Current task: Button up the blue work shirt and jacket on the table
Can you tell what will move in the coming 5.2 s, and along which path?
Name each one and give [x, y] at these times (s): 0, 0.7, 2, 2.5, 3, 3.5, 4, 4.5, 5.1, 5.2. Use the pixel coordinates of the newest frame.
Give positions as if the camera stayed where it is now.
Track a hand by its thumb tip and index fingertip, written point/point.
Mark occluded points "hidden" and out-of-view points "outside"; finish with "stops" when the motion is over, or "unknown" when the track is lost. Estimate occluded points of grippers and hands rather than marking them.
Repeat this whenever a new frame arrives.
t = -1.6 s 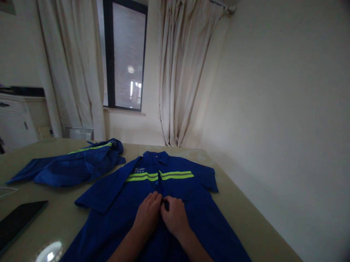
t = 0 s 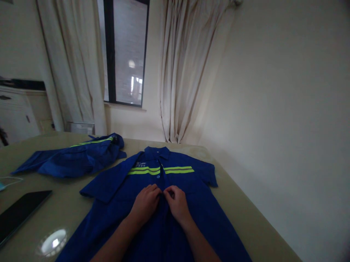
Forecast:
blue short-sleeved work shirt with neon stripes: [162, 199] [162, 200] [162, 200] [162, 199] [163, 202] [160, 205] [159, 216] [162, 214] stops
left hand: [156, 196]/[162, 197] [156, 197]/[158, 198] [158, 195]/[161, 196] [158, 195]/[160, 197] [159, 195]/[159, 196] [156, 195]/[158, 189] [155, 219]/[159, 203] [156, 192]/[157, 191] [156, 192]/[157, 195] [157, 192]/[157, 195]
right hand: [166, 191]/[164, 193] [166, 196]/[163, 195] [165, 196]/[160, 196] [164, 192]/[163, 194] [164, 191]/[162, 193] [166, 199]/[161, 195] [157, 191]/[160, 188] [165, 185]/[163, 189] [160, 193]/[159, 191] [162, 192]/[160, 190]

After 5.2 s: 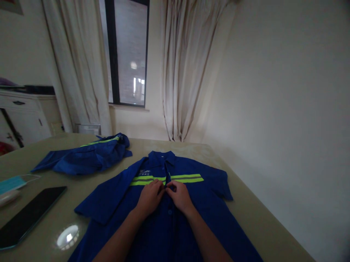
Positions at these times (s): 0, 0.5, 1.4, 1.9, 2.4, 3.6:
right hand: [167, 189]/[165, 186] [168, 188]/[167, 187] [171, 186]/[168, 183] [174, 183]/[172, 179] [171, 189]/[169, 189] [168, 185]/[166, 192]

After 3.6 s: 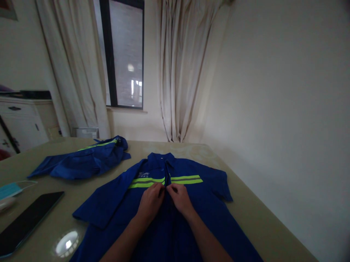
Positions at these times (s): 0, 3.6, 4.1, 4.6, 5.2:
left hand: [161, 190]/[165, 191] [161, 192]/[165, 188] [161, 193]/[165, 189] [161, 201]/[167, 188] [161, 184]/[162, 178]

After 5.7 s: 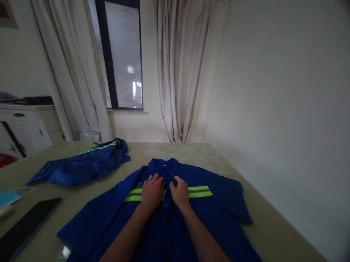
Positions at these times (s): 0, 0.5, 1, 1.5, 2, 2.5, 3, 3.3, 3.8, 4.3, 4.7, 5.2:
right hand: [172, 181]/[169, 183] [169, 178]/[168, 179] [170, 182]/[166, 180] [169, 186]/[166, 185] [169, 185]/[165, 183] [167, 186]/[164, 184] [167, 181]/[163, 183] stops

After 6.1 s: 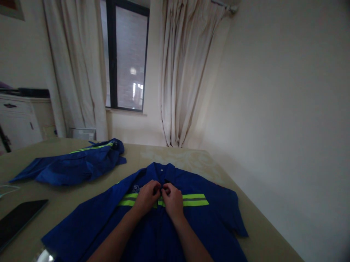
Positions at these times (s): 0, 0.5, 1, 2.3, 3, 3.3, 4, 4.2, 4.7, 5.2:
blue short-sleeved work shirt with neon stripes: [160, 225] [161, 225] [159, 226] [159, 225] [159, 225] [158, 226] [161, 215] [160, 210] [159, 209] [164, 206]
left hand: [157, 190]/[160, 190] [158, 189]/[160, 190] [157, 189]/[159, 190] [158, 190]/[161, 189] [157, 187]/[160, 185] [154, 188]/[158, 184] [129, 179]/[133, 173] [108, 174]/[112, 166] [135, 192]/[135, 181] [164, 202]/[158, 186]
right hand: [163, 190]/[161, 189] [165, 189]/[162, 190] [162, 188]/[160, 187] [165, 187]/[163, 188] [166, 188]/[160, 187] [162, 192]/[160, 185] [154, 185]/[160, 175] [154, 182]/[161, 173] [155, 180]/[162, 171] [167, 170]/[166, 168]

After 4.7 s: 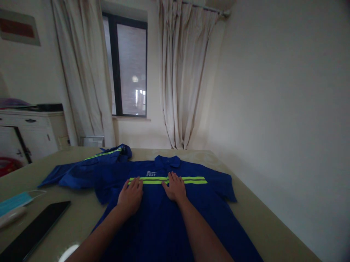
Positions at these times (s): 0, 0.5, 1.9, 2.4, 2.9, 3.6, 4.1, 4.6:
blue short-sleeved work shirt with neon stripes: [168, 208] [173, 205] [177, 220] [175, 215] [177, 212] [177, 215] [176, 212] [176, 211]
left hand: [145, 192]/[144, 182] [172, 201]/[166, 186] [172, 218]/[171, 204] [111, 190]/[106, 190] [129, 170]/[123, 167] [162, 208]/[162, 196] [130, 190]/[129, 196] [131, 190]/[130, 192]
right hand: [163, 181]/[169, 172] [173, 171]/[172, 169] [176, 227]/[179, 203] [181, 222]/[183, 202] [181, 224]/[183, 204] stops

